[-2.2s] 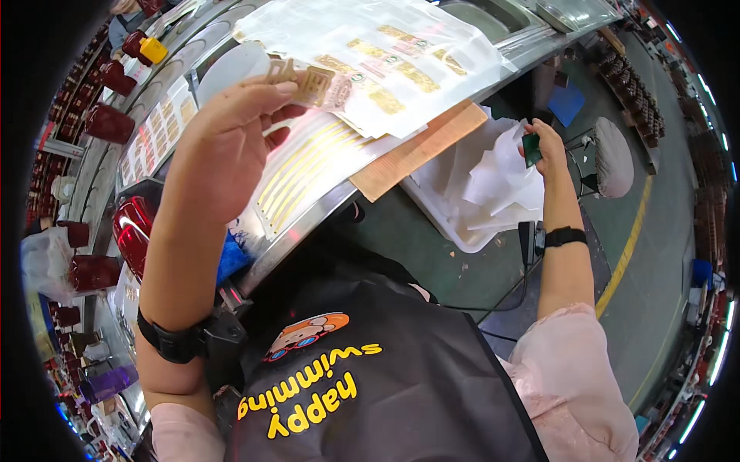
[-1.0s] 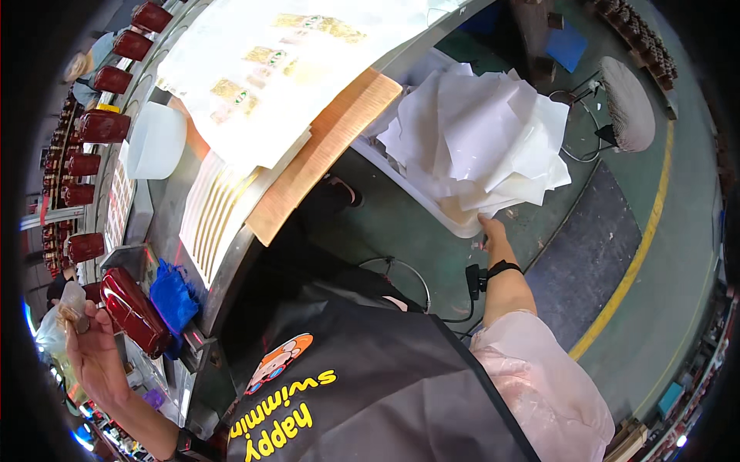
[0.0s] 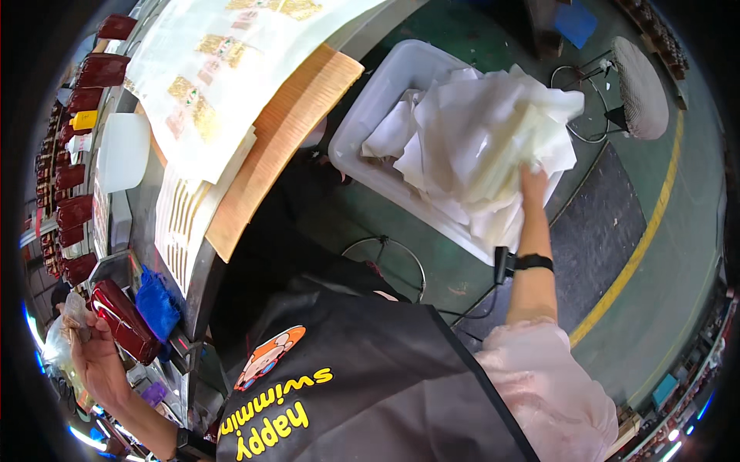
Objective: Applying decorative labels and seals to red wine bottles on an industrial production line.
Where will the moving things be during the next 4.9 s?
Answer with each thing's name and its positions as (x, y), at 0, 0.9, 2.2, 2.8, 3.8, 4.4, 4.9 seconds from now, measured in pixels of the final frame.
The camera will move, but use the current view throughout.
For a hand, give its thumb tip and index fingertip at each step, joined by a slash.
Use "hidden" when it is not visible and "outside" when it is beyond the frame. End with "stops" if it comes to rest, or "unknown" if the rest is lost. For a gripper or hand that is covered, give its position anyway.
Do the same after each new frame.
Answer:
gold character decal: (76, 323) (110, 286) (84, 222) (118, 319) (120, 314) stops
dark red bottle: (123, 321) (123, 321) (141, 304) stops
pile of white backing papers: (486, 144) (464, 165) (464, 165) hidden hidden hidden hidden
left hand: (75, 337)/(70, 307) (107, 304)/(108, 272) (175, 337)/(127, 328) (129, 343)/(122, 304) (125, 326)/(117, 301) (126, 324)/(120, 299) (131, 321)/(117, 302)
right hand: (522, 162)/(532, 158) (197, 278)/(166, 223) (68, 213)/(63, 206) (108, 313)/(104, 304) (107, 311)/(105, 302) (104, 298)/(101, 292) (127, 305)/(107, 305)

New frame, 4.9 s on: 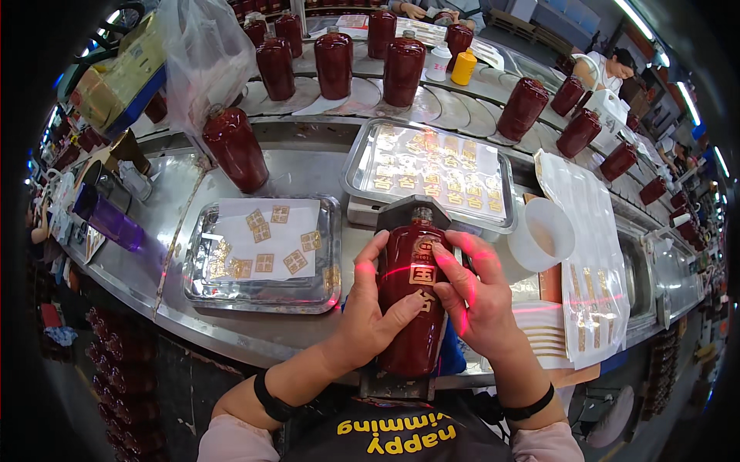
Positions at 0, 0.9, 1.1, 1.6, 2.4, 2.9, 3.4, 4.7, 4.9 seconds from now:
gold character decal: (422, 274) (421, 274) (425, 275) (442, 277) (438, 276) (439, 275) (437, 273) (440, 277) (442, 276)
green squeegee card: hidden (468, 281) (464, 271) hidden hidden hidden (466, 254) (469, 273) (468, 275)
dark red bottle: (413, 295) (412, 295) (417, 296) (429, 297) stops
left hand: (416, 299)/(386, 234) (402, 292)/(385, 238) (402, 288)/(393, 242) (412, 278)/(402, 237) (421, 247)/(412, 224) (431, 289)/(402, 231) (428, 291)/(399, 234) (426, 317)/(422, 280) (428, 315)/(425, 279)
right hand: (436, 287)/(436, 250) (443, 282)/(457, 234) (454, 283)/(463, 237) (454, 291)/(456, 245) (451, 288)/(453, 246) (448, 299)/(457, 247) (466, 245)/(473, 222) (476, 247)/(466, 247) (473, 248)/(464, 250)

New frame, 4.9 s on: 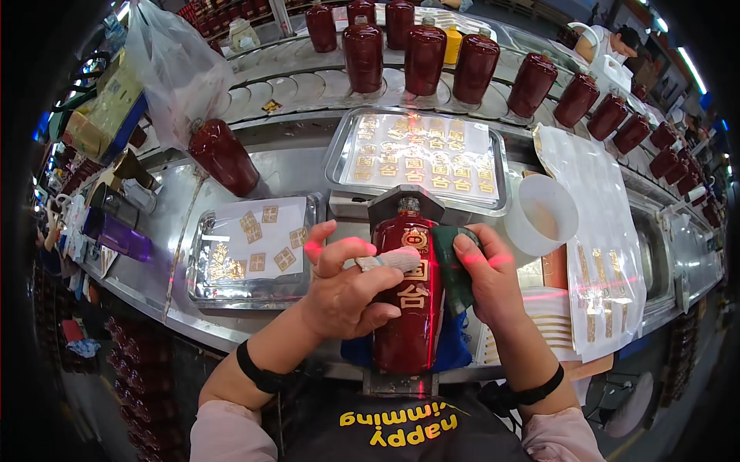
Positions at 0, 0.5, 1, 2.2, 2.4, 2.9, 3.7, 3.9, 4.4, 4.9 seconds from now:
green squeegee card: (454, 266) (458, 264) (443, 196) (409, 347) (417, 320) (453, 292) (450, 291) (453, 290) (424, 288) (440, 282)
left hand: (404, 311)/(399, 274) (416, 292)/(416, 252) (393, 293)/(385, 259) (374, 300)/(370, 248) (372, 304)/(365, 251) (398, 337)/(405, 291) (396, 354)/(407, 308) (384, 280)/(371, 255) (397, 274)/(376, 245) (392, 310)/(379, 267)
right hand: (458, 237)/(450, 239) (459, 236)/(458, 235) (437, 211)/(445, 194) (430, 348)/(412, 333) (440, 333)/(428, 316) (457, 264)/(449, 266) (455, 265)/(445, 267) (457, 265)/(448, 268) (451, 301)/(454, 291) (440, 265)/(448, 248)

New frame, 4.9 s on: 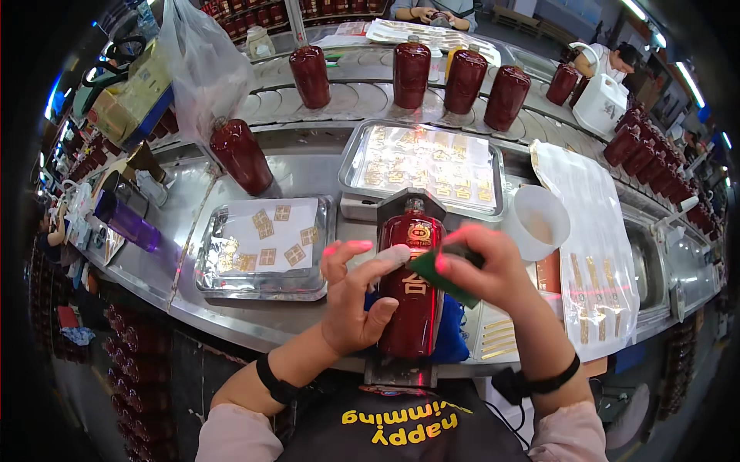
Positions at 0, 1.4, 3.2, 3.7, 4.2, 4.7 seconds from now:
gold character decal: (417, 256) (391, 253) hidden (412, 250) stops
green squeegee card: (443, 275) (403, 298) hidden hidden (626, 316) (613, 311)
dark red bottle: (408, 281) (395, 274) (408, 273) stops
gold band label with green seal: (612, 295) (612, 295) (622, 276) (632, 317) (637, 258) (572, 201)
left hand: (399, 299)/(389, 259) (397, 355)/(374, 285) (496, 348)/(476, 297) (624, 296)/(614, 304) (625, 208)/(612, 204) (517, 120)/(501, 126)
right hand: (443, 260)/(451, 245) (426, 302)/(434, 281) (620, 284)/(621, 283) (608, 323)/(618, 319) (624, 290)/(620, 292) (582, 202)/(585, 201)

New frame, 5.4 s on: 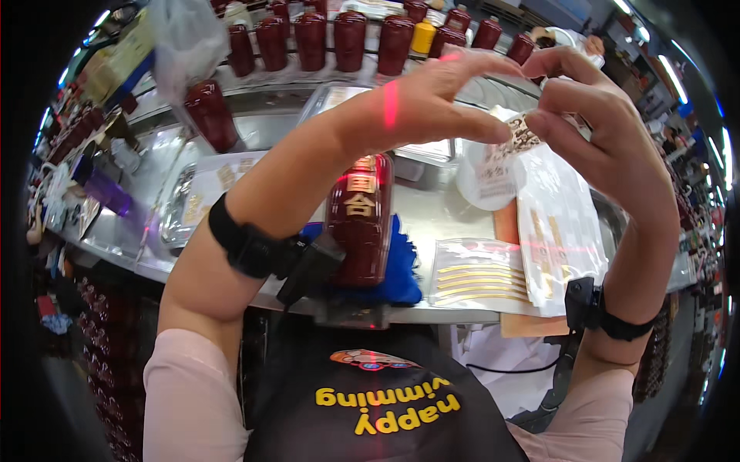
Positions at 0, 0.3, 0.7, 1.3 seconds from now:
green squeegee card: (529, 226) (493, 204) hidden hidden
gold band label with green seal: (509, 144) (353, 233) stops
left hand: (508, 131)/(514, 82) (351, 246)/(346, 240) (338, 234)/(326, 240) (339, 234)/(318, 239)
right hand: (535, 119)/(560, 123) (453, 225)/(474, 224) (422, 241)/(433, 251) (415, 240)/(423, 248)

